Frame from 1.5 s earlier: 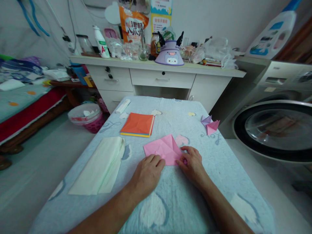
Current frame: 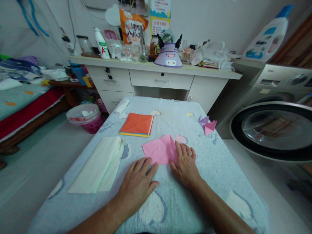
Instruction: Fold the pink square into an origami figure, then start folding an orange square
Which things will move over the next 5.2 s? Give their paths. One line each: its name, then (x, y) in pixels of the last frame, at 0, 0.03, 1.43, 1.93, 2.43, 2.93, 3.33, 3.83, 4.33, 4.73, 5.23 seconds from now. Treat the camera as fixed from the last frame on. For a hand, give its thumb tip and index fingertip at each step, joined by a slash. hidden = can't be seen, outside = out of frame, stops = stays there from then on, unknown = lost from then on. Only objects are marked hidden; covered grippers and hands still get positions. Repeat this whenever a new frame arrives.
left hand: (156, 181)/(159, 165) (156, 181)/(159, 165) (151, 165)/(149, 162) (151, 167)/(153, 156) (150, 155)/(156, 154) (155, 156)/(159, 158) (166, 169)/(164, 171) (166, 166)/(164, 169) (160, 162)/(162, 166) (163, 169)/(161, 171) (160, 167)/(161, 167)
right hand: (171, 159)/(175, 142) (170, 159)/(175, 142) (186, 160)/(183, 143) (178, 159)/(175, 160) (181, 155)/(178, 157) (183, 156)/(179, 154) (179, 168)/(174, 153) (177, 161)/(174, 164) (183, 160)/(178, 160) (182, 166)/(178, 165) (183, 164)/(180, 165)

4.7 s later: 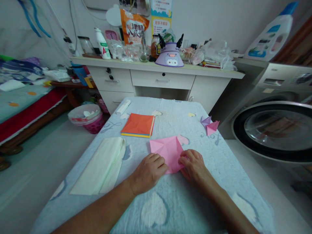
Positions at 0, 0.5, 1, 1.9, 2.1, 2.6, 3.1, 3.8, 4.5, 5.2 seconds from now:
left hand: (165, 170)/(163, 172) (162, 167)/(162, 168) (161, 157)/(158, 162) (159, 156)/(156, 159) (159, 155)/(156, 159) (158, 155)/(156, 157) (159, 155)/(160, 153) (163, 168)/(171, 162) (168, 173)/(171, 166) (166, 173)/(167, 168)
right hand: (184, 167)/(180, 166) (185, 164)/(181, 166) (183, 163)/(184, 167) (184, 162)/(185, 167) (184, 162)/(184, 166) (184, 162)/(184, 166) (183, 162)/(185, 166) (184, 162)/(184, 163) (179, 163)/(180, 161) (171, 160)/(178, 153)

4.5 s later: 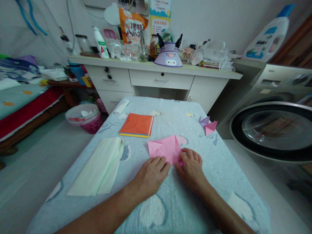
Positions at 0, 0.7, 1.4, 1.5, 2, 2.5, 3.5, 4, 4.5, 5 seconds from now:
left hand: (166, 173)/(170, 166) (164, 173)/(166, 168) (158, 174)/(155, 171) (158, 173)/(154, 171) (157, 173)/(154, 172) (155, 167)/(153, 169) (151, 152)/(158, 149) (148, 154)/(157, 144) (152, 154)/(158, 144) (147, 153)/(152, 151)
right hand: (177, 163)/(179, 161) (169, 160)/(177, 153) (178, 161)/(183, 148) (180, 161)/(184, 148) (187, 162)/(184, 146) (191, 160)/(187, 150) (184, 159)/(184, 160) (193, 150)/(192, 147) (178, 161)/(173, 152) (184, 160)/(180, 158)

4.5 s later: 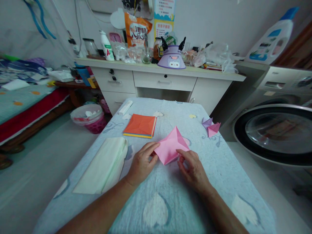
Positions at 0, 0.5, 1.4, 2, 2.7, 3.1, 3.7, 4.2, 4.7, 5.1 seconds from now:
pink square of origami paper: (170, 147) (168, 145) (168, 154) (167, 153) (167, 151) (168, 150) (166, 153) (166, 151) stops
left hand: (155, 154)/(161, 145) (150, 153)/(155, 152) (158, 169)/(166, 168) (157, 170)/(164, 169) (158, 162)/(159, 164) (159, 156)/(157, 159) (161, 170)/(164, 171) (164, 166)/(163, 168) (161, 159)/(157, 165) (160, 159)/(157, 165)
right hand: (181, 162)/(176, 153) (187, 161)/(183, 159) (189, 168)/(180, 156) (186, 167)/(180, 163) (185, 166)/(183, 166) (183, 164)/(183, 166) (187, 161)/(183, 161) (185, 162)/(181, 162) (186, 161)/(184, 162) (188, 161)/(186, 160)

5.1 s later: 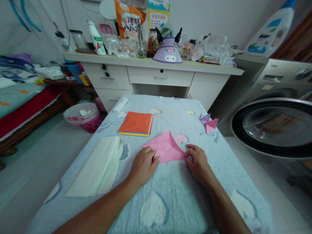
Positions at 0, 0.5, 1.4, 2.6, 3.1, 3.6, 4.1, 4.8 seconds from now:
left hand: (158, 157)/(155, 163) (158, 159)/(157, 162) (156, 157)/(154, 160) (155, 155)/(153, 158) (155, 155)/(153, 158) (155, 154)/(153, 157) (154, 155)/(153, 154) (163, 166)/(169, 160)
right hand: (187, 158)/(184, 157) (185, 156)/(184, 157) (182, 157)/(181, 159) (182, 158)/(181, 160) (182, 157)/(181, 159) (182, 157)/(181, 159) (182, 157)/(181, 159) (179, 156)/(182, 158)

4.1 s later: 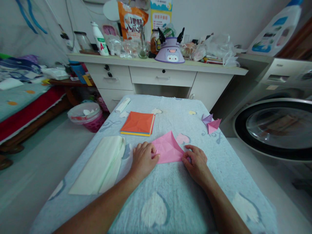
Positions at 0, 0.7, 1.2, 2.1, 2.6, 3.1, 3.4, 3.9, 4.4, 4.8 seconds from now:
left hand: (156, 155)/(154, 154) (164, 166)/(170, 161) (165, 168)/(171, 161) (160, 172)/(171, 163) (160, 172)/(170, 162) (160, 171)/(169, 162) (159, 171)/(169, 162) (159, 171)/(169, 162) (162, 171)/(170, 164) (162, 171)/(170, 163)
right hand: (184, 158)/(183, 160) (181, 156)/(183, 159) (181, 156)/(184, 159) (181, 157)/(181, 153) (179, 156)/(186, 144) (184, 155)/(193, 144) (187, 154)/(194, 144) (190, 155)/(192, 145) (189, 157)/(190, 142) (174, 157)/(180, 140)

